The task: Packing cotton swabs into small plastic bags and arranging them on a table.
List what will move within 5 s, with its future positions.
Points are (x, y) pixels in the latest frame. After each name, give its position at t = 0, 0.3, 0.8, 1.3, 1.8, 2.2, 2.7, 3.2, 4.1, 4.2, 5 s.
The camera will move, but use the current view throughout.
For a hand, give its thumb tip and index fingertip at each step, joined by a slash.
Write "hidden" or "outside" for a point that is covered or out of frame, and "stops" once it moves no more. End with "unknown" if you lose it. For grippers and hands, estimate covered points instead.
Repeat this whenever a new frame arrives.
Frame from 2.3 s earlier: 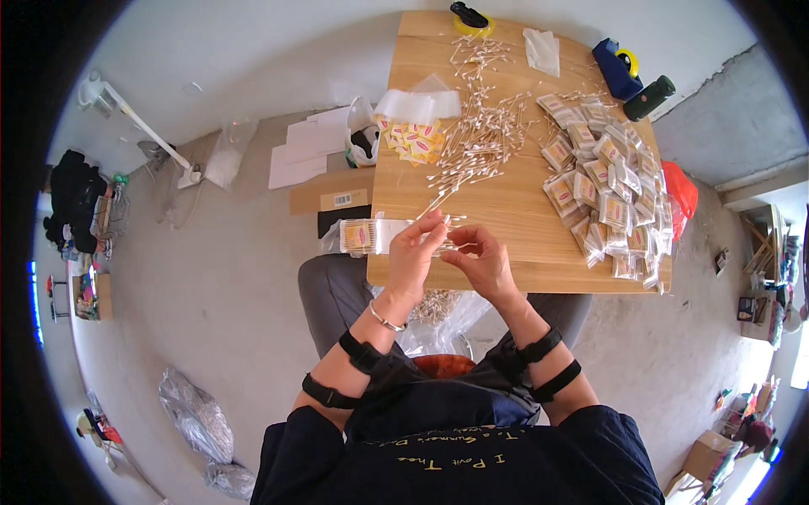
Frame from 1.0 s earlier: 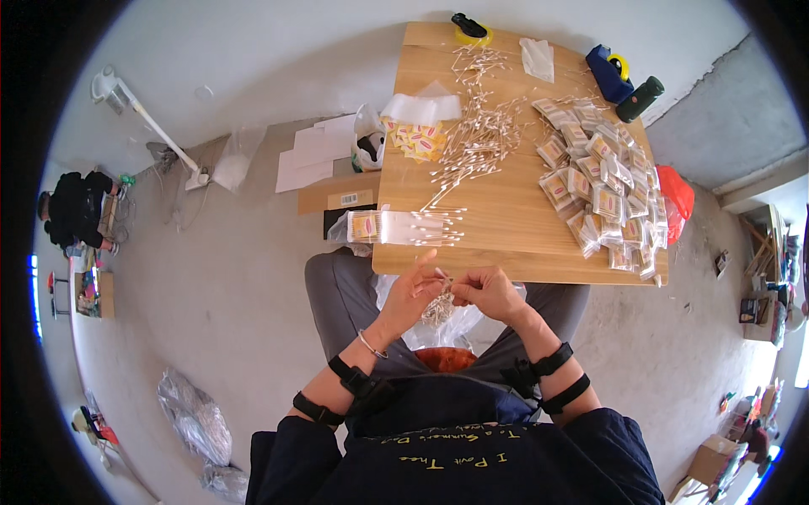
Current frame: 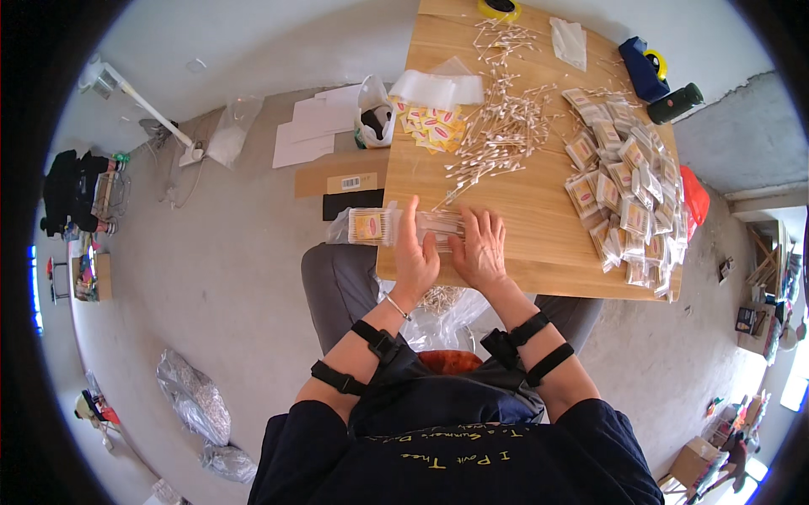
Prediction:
left hand: (429, 234)/(415, 197) (429, 233)/(416, 200) (420, 227)/(411, 196) (415, 228)/(406, 200) (421, 225)/(415, 197) (422, 230)/(417, 202) (417, 229)/(411, 203) (410, 225)/(406, 200) stops
right hand: (452, 239)/(464, 206) (454, 240)/(452, 216) (454, 248)/(458, 229) (456, 232)/(458, 227) (460, 236)/(450, 222) (458, 237)/(458, 231) (464, 267)/(468, 261) (445, 271)/(453, 236) (458, 231)/(455, 219) (457, 233)/(453, 221) (448, 248)/(469, 211)

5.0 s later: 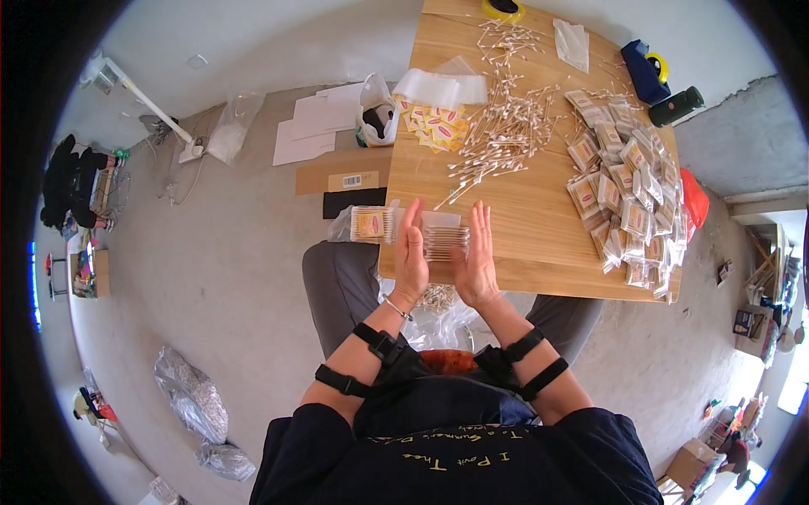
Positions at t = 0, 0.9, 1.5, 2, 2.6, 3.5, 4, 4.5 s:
bunch of cotton swabs: (445, 244) (436, 242) (441, 239) (438, 237) (441, 236) (441, 233) (435, 234) (433, 231)
right hand: (451, 247)/(472, 211) (424, 270)/(444, 225) (455, 232)/(467, 199) (423, 283)/(446, 231) (443, 253)/(464, 215) (444, 257)/(466, 206) (423, 266)/(452, 217) (435, 269)/(451, 214)

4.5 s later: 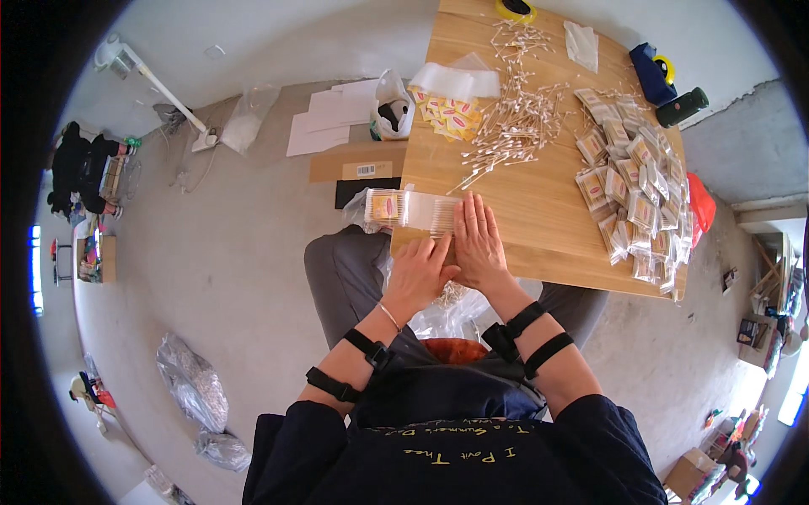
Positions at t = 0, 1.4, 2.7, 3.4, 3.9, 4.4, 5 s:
left hand: (457, 267)/(448, 234) (466, 257)/(449, 221) (465, 245)/(447, 211) (446, 236)/(447, 208) (449, 233)/(448, 202) (444, 199)/(439, 197) (437, 204)/(440, 192)
right hand: (445, 256)/(463, 202) (448, 246)/(462, 200) (443, 246)/(460, 202) (441, 248)/(462, 201) (438, 249)/(460, 200) (426, 269)/(461, 203) (424, 270)/(461, 204)

